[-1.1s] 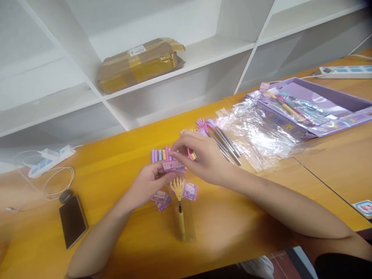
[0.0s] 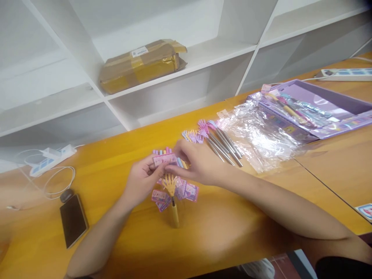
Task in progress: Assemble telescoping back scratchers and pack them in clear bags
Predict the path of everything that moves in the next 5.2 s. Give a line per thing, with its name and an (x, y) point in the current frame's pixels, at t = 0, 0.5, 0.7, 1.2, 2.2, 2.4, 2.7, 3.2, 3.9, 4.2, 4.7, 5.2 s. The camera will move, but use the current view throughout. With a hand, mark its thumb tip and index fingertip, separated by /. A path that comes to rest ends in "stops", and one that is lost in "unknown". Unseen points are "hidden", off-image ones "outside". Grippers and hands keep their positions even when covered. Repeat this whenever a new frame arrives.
yellow back scratcher in clear bag with pink label: (173, 195) (173, 197) (174, 197) (173, 196) (172, 197) (172, 196) (168, 181) (187, 201) (312, 100) stops
left hand: (170, 163)/(172, 161) (167, 165)/(167, 171) (168, 166)/(169, 170) (165, 166)/(172, 161) (164, 170)/(175, 167) (162, 169)/(173, 165) (152, 152)/(161, 152) (176, 169)/(176, 162) (207, 205)/(210, 203) (199, 222)/(200, 228) (137, 185)/(137, 189) (143, 187)/(145, 188)
right hand: (167, 167)/(179, 160) (168, 167)/(176, 167) (170, 168)/(174, 167) (173, 166)/(176, 167) (179, 177)/(180, 170) (179, 174)/(179, 168) (173, 186)/(175, 180) (192, 240)/(195, 235) (323, 89)/(329, 96) (253, 129)/(245, 129) (219, 153)/(214, 154) (211, 161)/(217, 160)

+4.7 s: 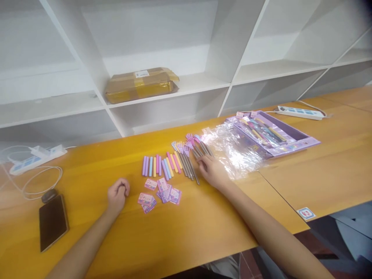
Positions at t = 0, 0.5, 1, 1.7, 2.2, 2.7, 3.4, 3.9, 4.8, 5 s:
purple handle grip: (144, 166) (144, 166) (144, 166) (138, 165) (160, 180) (161, 182) (162, 184) (163, 184) (158, 178) (158, 177)
telescoping metal rod with purple claw: (198, 157) (198, 157) (198, 157) (201, 156) (203, 166) (196, 174) (196, 174) (197, 175) (190, 168) (190, 168)
left hand: (127, 186)/(126, 190) (132, 188)/(134, 190) (137, 175)/(137, 172) (137, 169)/(137, 164) (154, 183)/(159, 176) (155, 185)/(160, 180) (155, 187)/(162, 182) (156, 188)/(162, 183) (151, 180)/(157, 177) (152, 180)/(157, 177)
right hand: (201, 162)/(198, 163) (195, 169)/(200, 168) (198, 168)/(202, 169) (202, 167)/(206, 169) (201, 161)/(196, 169) (195, 168)/(189, 176) (195, 169)/(189, 177) (196, 170)/(189, 179) (207, 159)/(203, 155) (208, 162)/(205, 157)

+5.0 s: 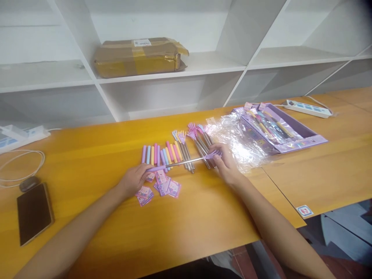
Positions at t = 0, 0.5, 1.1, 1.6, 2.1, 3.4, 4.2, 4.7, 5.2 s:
purple handle grip: (155, 169) (153, 170) (154, 172) (154, 174) (156, 177) (157, 178) (152, 182) (152, 192) (152, 196)
telescoping metal rod with purple claw: (192, 160) (190, 162) (190, 165) (189, 167) (187, 171) (185, 171) (184, 181) (183, 188) (183, 193)
left hand: (149, 172)/(154, 168) (148, 172)/(152, 169) (148, 175)/(154, 172) (149, 176)/(155, 172) (152, 179)/(155, 176) (157, 181)/(156, 177) (143, 168)/(152, 181) (148, 168)/(152, 189) (145, 170)/(147, 190)
right hand: (213, 155)/(210, 149) (206, 162)/(206, 157) (204, 163)/(206, 162) (200, 164)/(203, 165) (195, 169)/(200, 171) (196, 164)/(197, 166) (191, 180)/(198, 183) (191, 187)/(201, 188) (188, 191)/(202, 193)

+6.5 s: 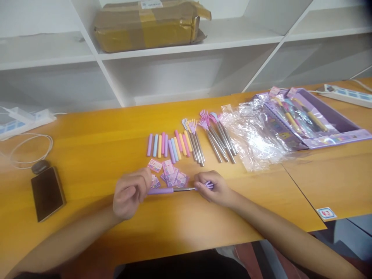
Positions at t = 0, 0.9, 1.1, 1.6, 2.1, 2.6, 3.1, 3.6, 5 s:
purple handle grip: (158, 191) (159, 197) (161, 188) (124, 151) (108, 156) (111, 150) (99, 147) hidden hidden
telescoping metal rod with purple claw: (189, 189) (189, 195) (189, 184) (159, 142) (159, 142) (156, 141) (154, 139) (182, 89) (181, 91)
left hand: (135, 187)/(139, 204) (128, 201)/(136, 216) (159, 188)/(164, 189) (147, 154)/(151, 155) (146, 152)/(151, 146) (153, 149)/(157, 146) (137, 143)/(145, 139) (48, 108)/(45, 108) (54, 109)/(58, 109)
right hand: (195, 183)/(211, 189) (193, 189)/(206, 195) (193, 178)/(207, 183) (179, 147)/(176, 134) (171, 148)/(164, 144) (171, 146)/(163, 138) (179, 138)/(167, 139) (297, 66)/(288, 71) (288, 80)/(284, 78)

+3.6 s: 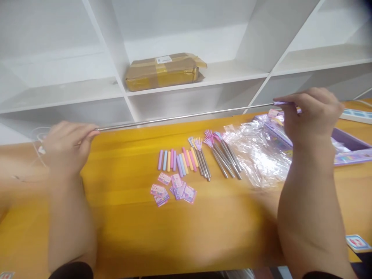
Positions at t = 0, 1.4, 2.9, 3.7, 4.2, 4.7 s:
telescoping metal rod with purple claw: (189, 116) (188, 117) (174, 152) stops
left hand: (99, 129)/(97, 129) (102, 130)/(103, 130) (160, 156)/(171, 152) stops
right hand: (281, 98)/(276, 100) (277, 107)/(274, 106) (190, 151)/(188, 155) stops

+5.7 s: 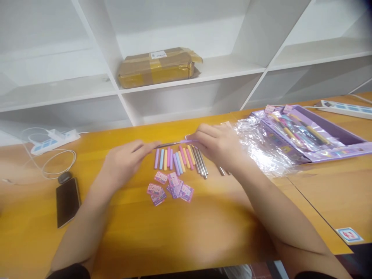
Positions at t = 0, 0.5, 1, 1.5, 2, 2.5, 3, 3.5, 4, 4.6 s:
telescoping metal rod with purple claw: (173, 144) (184, 115) (198, 113) (192, 113) (192, 114) (182, 121) (169, 154) stops
left hand: (143, 151)/(156, 143) (95, 132)/(97, 132) (99, 134)/(102, 132) (93, 133)/(96, 131) (95, 133)/(100, 132) (111, 138)/(118, 135) (156, 156)/(162, 156) (154, 156)/(166, 153) stops
right hand: (193, 138)/(193, 141) (268, 98)/(272, 98) (297, 94)/(300, 91) (287, 96)/(290, 93) (282, 99)/(282, 96) (241, 108)/(243, 108) (177, 150)/(180, 154) (177, 152)/(179, 155) (179, 152)/(180, 156) (180, 153)/(182, 156)

